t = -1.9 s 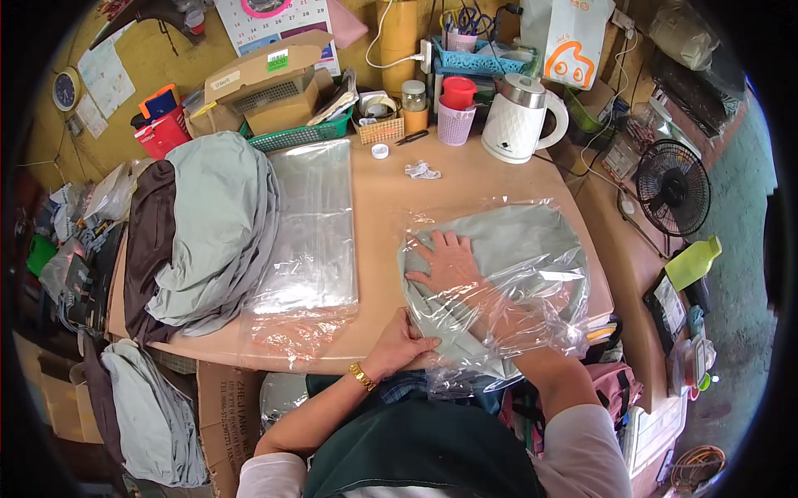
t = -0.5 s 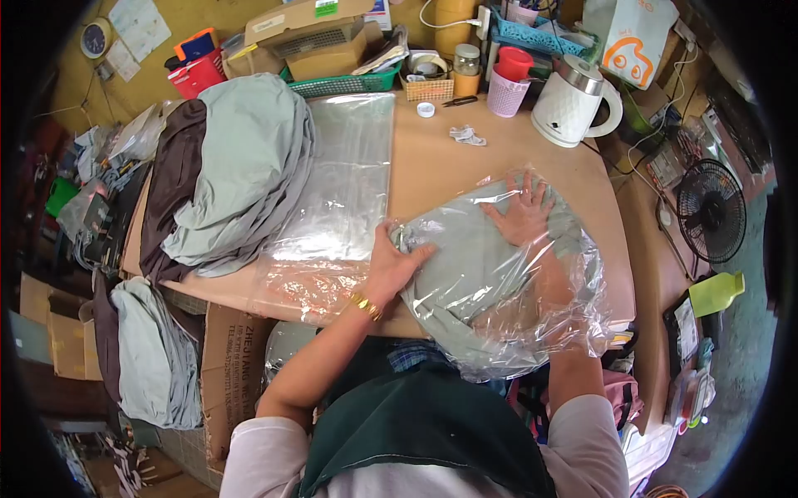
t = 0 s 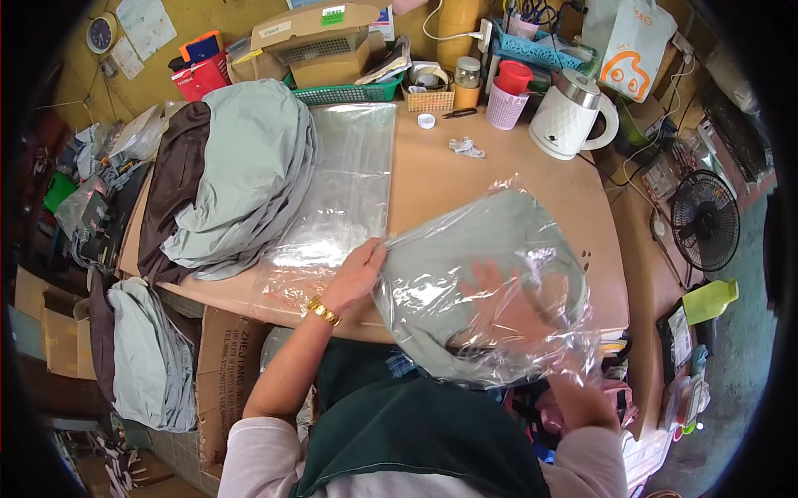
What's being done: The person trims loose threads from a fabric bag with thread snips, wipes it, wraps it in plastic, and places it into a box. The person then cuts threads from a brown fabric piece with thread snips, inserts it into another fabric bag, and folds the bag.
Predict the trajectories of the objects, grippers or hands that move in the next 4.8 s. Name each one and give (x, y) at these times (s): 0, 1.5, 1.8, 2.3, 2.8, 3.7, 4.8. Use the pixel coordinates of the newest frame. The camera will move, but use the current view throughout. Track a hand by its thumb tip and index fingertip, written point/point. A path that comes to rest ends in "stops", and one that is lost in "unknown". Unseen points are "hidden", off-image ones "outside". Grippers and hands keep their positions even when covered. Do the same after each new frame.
grey-green fabric shoulder bag: (468, 274) (389, 261) (396, 256) (401, 274) (389, 252) (299, 167) (366, 272)
clear plastic bag: (493, 289) (467, 260) (458, 236) (493, 247) (457, 250) (402, 87) (447, 249)
left hand: (382, 248)/(385, 244) (269, 277)/(269, 274) (402, 196)/(393, 169) (398, 205)/(383, 175) (342, 176)/(347, 162) (245, 226)/(239, 210) (422, 185)/(420, 179)
right hand: (474, 323)/(469, 277) (618, 261)/(623, 249) (511, 235)/(528, 207) (432, 188)/(455, 153) (560, 241)/(583, 233) outside (554, 222)/(555, 224)

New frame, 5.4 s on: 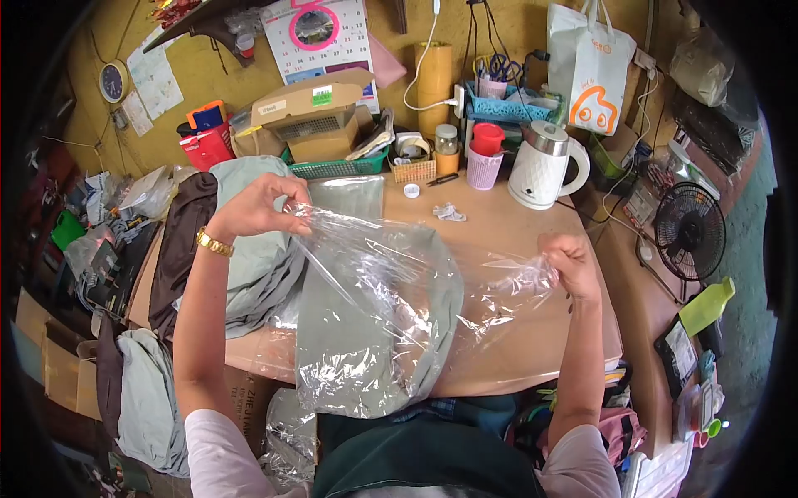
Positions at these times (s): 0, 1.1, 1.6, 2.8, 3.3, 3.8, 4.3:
clear plastic bag: (405, 293) (425, 295) (430, 297) (399, 324) (390, 323) stops
left hand: (309, 234)/(301, 221) (288, 245)/(270, 233) (280, 239)/(263, 226) (433, 310)/(460, 265) (451, 320)/(460, 315) (442, 305)/(454, 297) (444, 316)/(433, 316)
right hand: (553, 252)/(550, 266) (579, 254)/(566, 263) (564, 263)/(576, 258) (490, 271)/(492, 274) (469, 279)/(471, 261) (495, 264)/(447, 253) (497, 262)/(496, 246)

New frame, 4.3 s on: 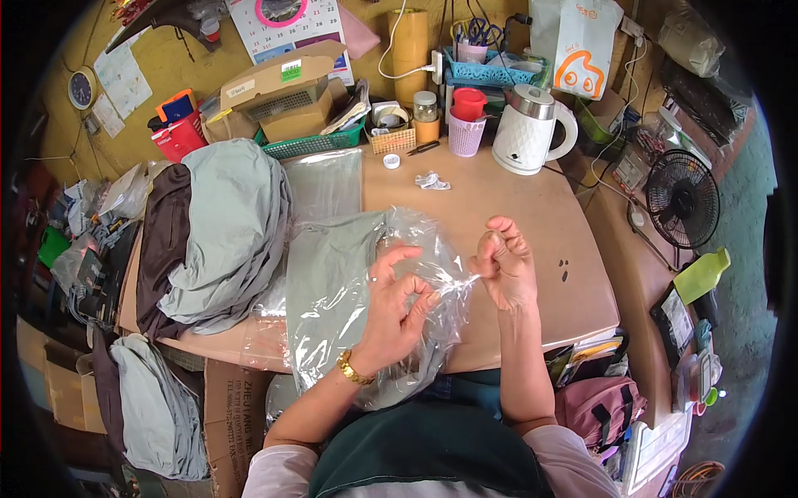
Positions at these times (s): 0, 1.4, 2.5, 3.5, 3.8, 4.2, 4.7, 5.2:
grey-green fabric shoulder bag: (337, 299) (333, 299) (328, 302) (332, 302) (332, 302) (332, 302) (331, 303) (384, 315)
clear plastic bag: (372, 305) (360, 307) (358, 307) (361, 308) (362, 307) (362, 309) (360, 310) (405, 273)
left hand: (434, 294)/(422, 294) (435, 301)/(421, 276) (409, 288)/(419, 283) (423, 306)/(421, 291) (433, 306)/(427, 287) (434, 297)/(433, 280) (428, 295)/(430, 291) (443, 160)/(439, 149)
right hand: (487, 232)/(485, 215) (435, 279)/(422, 281) (446, 274)/(441, 275) (438, 294)/(434, 288) (443, 304)/(443, 307) (451, 281)/(448, 296) (448, 276)/(449, 283) (484, 245)/(470, 243)

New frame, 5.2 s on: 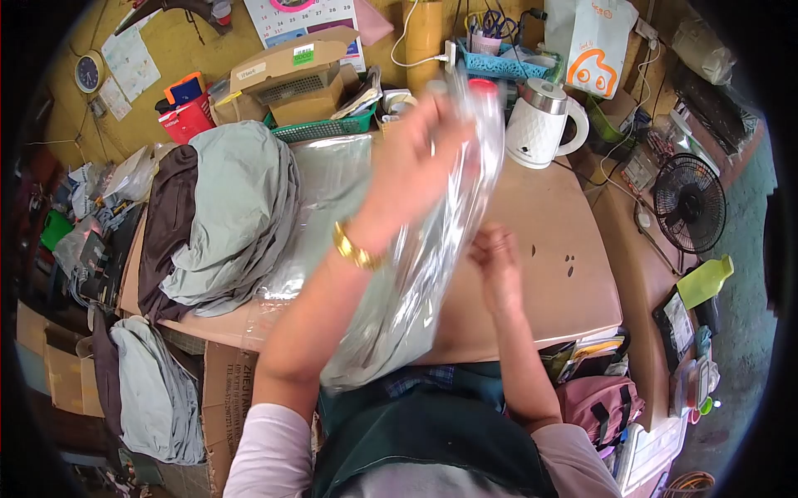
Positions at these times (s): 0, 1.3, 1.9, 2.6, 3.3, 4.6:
grey-green fabric shoulder bag: (393, 299) (508, 254) (506, 253) (483, 260) (484, 264) (258, 394)
clear plastic bag: (418, 255) (434, 256) (421, 260) (410, 258) (411, 267) (252, 422)
left hand: (459, 144)/(454, 134) (317, 222)/(320, 225) (384, 246)/(391, 248) (313, 270)/(299, 251) (352, 228)/(340, 204) (269, 471)/(262, 474)
right hand: (494, 234)/(479, 232) (474, 212)/(481, 189) (475, 207)/(486, 187) (476, 184)/(479, 181) (451, 212)/(456, 191) (278, 381)/(265, 375)

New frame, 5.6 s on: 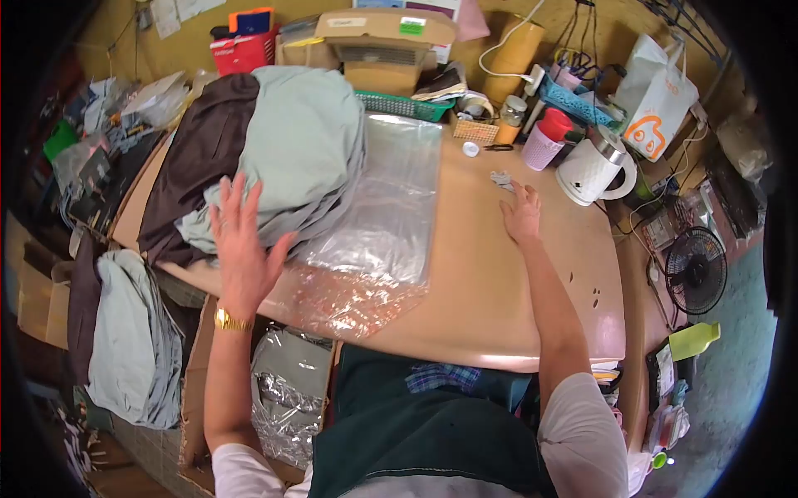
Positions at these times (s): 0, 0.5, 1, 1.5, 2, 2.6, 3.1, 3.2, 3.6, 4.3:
grey-green fabric bag with brown lining: (249, 143) (250, 139) (469, 271) (494, 291) (517, 313) (523, 311) (529, 314) stops
black thread snips: (499, 148) (499, 148) (547, 181) (524, 225) (502, 266) (509, 254) (527, 265) (524, 266) (525, 266) (506, 254)
left hand: (276, 231)/(260, 199) (289, 138)/(275, 153) (476, 348)/(487, 308) (508, 373)/(511, 327) (426, 237)/(407, 216) (448, 251)/(445, 228) (445, 240)/(440, 228) (484, 250)/(479, 238) (471, 241)/(476, 255) (480, 240)/(480, 254)
right hand: (506, 204)/(509, 190) (500, 161)/(500, 150) (547, 179)/(544, 181) (522, 229)/(522, 223) (498, 268)/(502, 252) (488, 255)/(490, 257) (507, 257)/(518, 266) (504, 258)/(516, 265) (504, 261)/(510, 265) (516, 264)/(533, 267)

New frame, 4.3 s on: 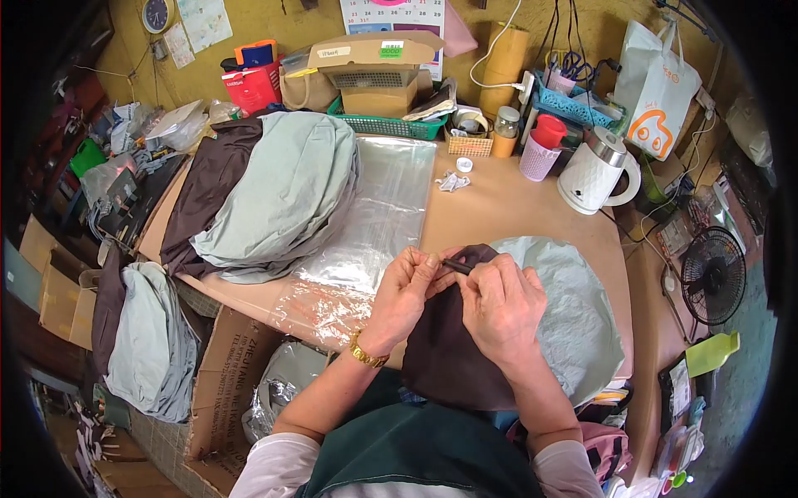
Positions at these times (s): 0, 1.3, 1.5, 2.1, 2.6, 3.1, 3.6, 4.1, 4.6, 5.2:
black thread snips: (458, 266) (494, 246) (498, 257) (487, 264) (478, 250) (473, 267) (486, 267) (495, 261) (475, 273) (476, 267)
left hand: (431, 254)/(434, 267) (437, 270)/(437, 277) (403, 251)/(389, 237) (425, 259)/(418, 228) (427, 247)/(429, 256) (437, 260)/(433, 242) (451, 271)/(450, 263) (441, 266)/(445, 263) (441, 268)/(446, 265) (447, 273)/(450, 274)
right hand: (467, 276)/(478, 279) (474, 253)/(488, 243) (464, 272)/(474, 269) (464, 264)/(473, 267) (461, 264)/(474, 251) (457, 271)/(463, 253) (462, 257)/(462, 264) (477, 254)/(482, 251) (458, 277)/(467, 266) (464, 275)/(471, 265)

